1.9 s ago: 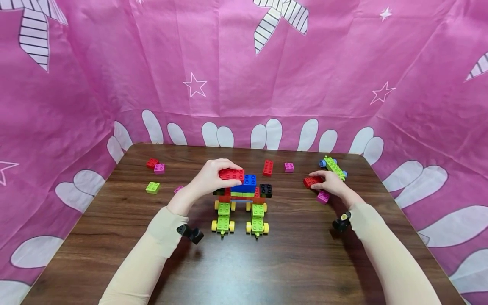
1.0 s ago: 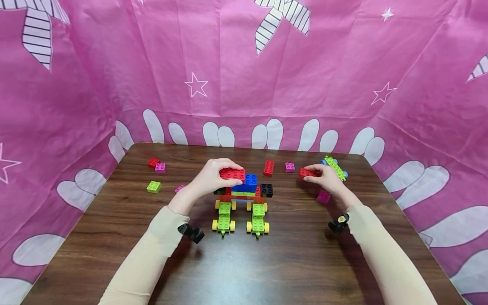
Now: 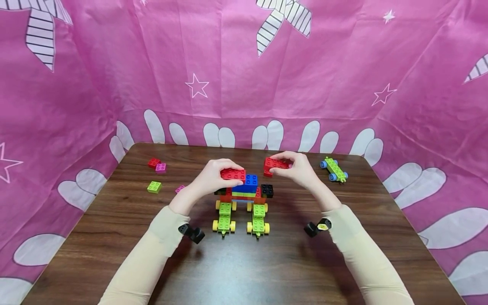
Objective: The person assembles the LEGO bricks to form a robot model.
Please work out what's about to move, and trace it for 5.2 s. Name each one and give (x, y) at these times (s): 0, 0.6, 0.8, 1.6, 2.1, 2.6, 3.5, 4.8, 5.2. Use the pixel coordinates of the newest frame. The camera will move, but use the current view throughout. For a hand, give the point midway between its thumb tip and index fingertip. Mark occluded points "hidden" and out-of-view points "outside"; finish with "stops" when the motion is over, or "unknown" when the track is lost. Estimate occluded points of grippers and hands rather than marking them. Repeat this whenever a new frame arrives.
red 2x4 brick: (277, 164) (260, 175) (259, 176) (258, 177) (259, 176) (258, 176) (259, 176) stops
right hand: (275, 165) (257, 175) (256, 176) (255, 178) (255, 178) (255, 178) (256, 179) (278, 161) (280, 165)

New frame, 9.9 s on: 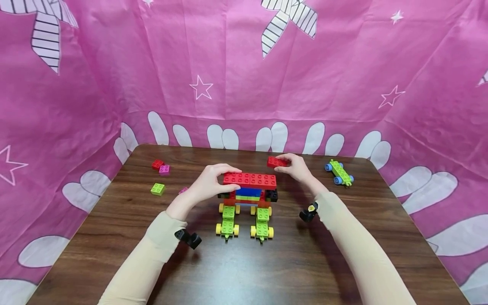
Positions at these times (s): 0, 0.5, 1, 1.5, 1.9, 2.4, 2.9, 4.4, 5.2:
red 2x4 brick: (278, 162) (276, 162) (274, 157) (265, 158) (259, 164) (255, 168) (253, 171) stops
left hand: (245, 181) (245, 181) (245, 175) (249, 163) (253, 162) (251, 166) (250, 170) stops
right hand: (281, 164) (280, 164) (277, 158) (267, 159) (260, 166) (256, 169) stops

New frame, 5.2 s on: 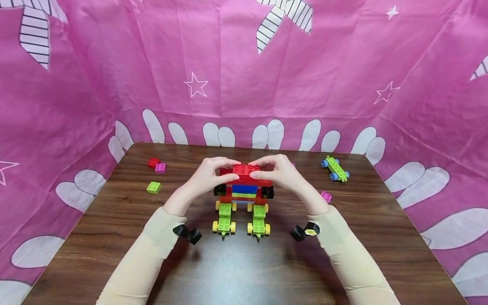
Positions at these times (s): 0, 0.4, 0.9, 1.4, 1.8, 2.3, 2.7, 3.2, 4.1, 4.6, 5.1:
left hand: (244, 171) (244, 172) (244, 173) (244, 174) (244, 174) (244, 173) (240, 171) (220, 166) (192, 180) (188, 189) (188, 191)

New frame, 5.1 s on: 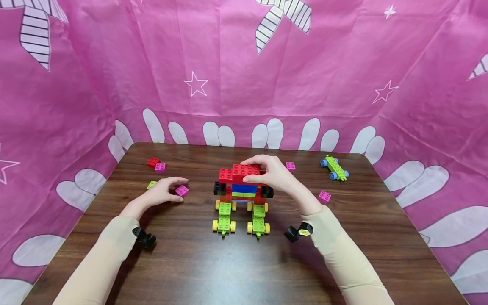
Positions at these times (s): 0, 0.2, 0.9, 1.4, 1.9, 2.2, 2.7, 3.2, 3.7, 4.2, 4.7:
pink 2x2 brick: (181, 191) (182, 191) (184, 191) (191, 181) (202, 169) (205, 164) (212, 165) (216, 169) stops
left hand: (188, 190) (188, 192) (188, 191) (197, 182) (208, 170) (212, 165) (217, 165) (222, 170) stops

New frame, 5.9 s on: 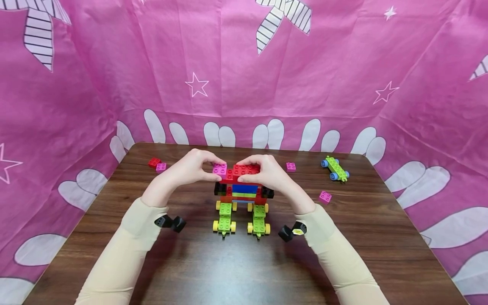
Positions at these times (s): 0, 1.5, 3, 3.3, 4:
left hand: (227, 173) (221, 166) (167, 162) (165, 164) (166, 166)
right hand: (241, 172) (241, 172) (228, 171) stops

